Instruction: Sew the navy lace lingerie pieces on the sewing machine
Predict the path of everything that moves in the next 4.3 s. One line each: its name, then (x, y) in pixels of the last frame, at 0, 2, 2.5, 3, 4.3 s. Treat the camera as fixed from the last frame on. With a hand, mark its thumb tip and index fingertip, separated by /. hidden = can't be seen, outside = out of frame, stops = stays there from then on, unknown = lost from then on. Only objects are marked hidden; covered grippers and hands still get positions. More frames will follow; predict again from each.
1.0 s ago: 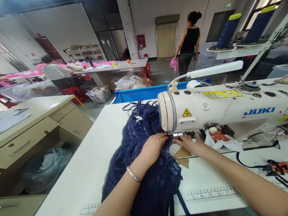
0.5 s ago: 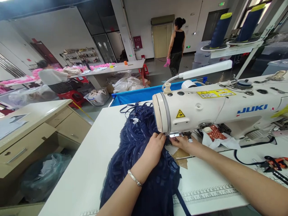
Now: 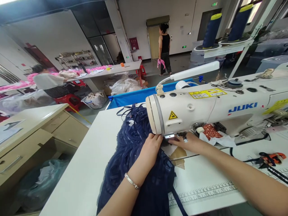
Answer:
navy lace lingerie piece: (151, 168) (145, 166) (146, 169) (149, 171) (150, 172)
left hand: (159, 142)/(164, 142) (157, 144)/(160, 141) (161, 145)/(164, 145) (165, 149)/(164, 148) (164, 147)/(162, 148)
right hand: (169, 142)/(170, 140) (196, 114)/(192, 105) (169, 149)/(172, 150) (163, 148)/(163, 149) (163, 146)/(162, 147)

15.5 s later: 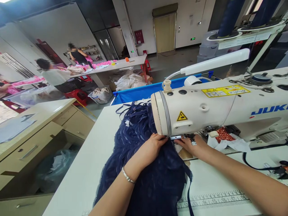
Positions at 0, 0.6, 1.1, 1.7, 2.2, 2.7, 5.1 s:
navy lace lingerie piece: (157, 168) (158, 166) (158, 164) (158, 166) (158, 165) (159, 164) (144, 161)
left hand: (162, 143)/(173, 139) (162, 144)/(173, 139) (161, 143)/(174, 139) (162, 144)/(171, 140) (163, 144)/(172, 140) (163, 144)/(172, 140) (145, 142)/(155, 136)

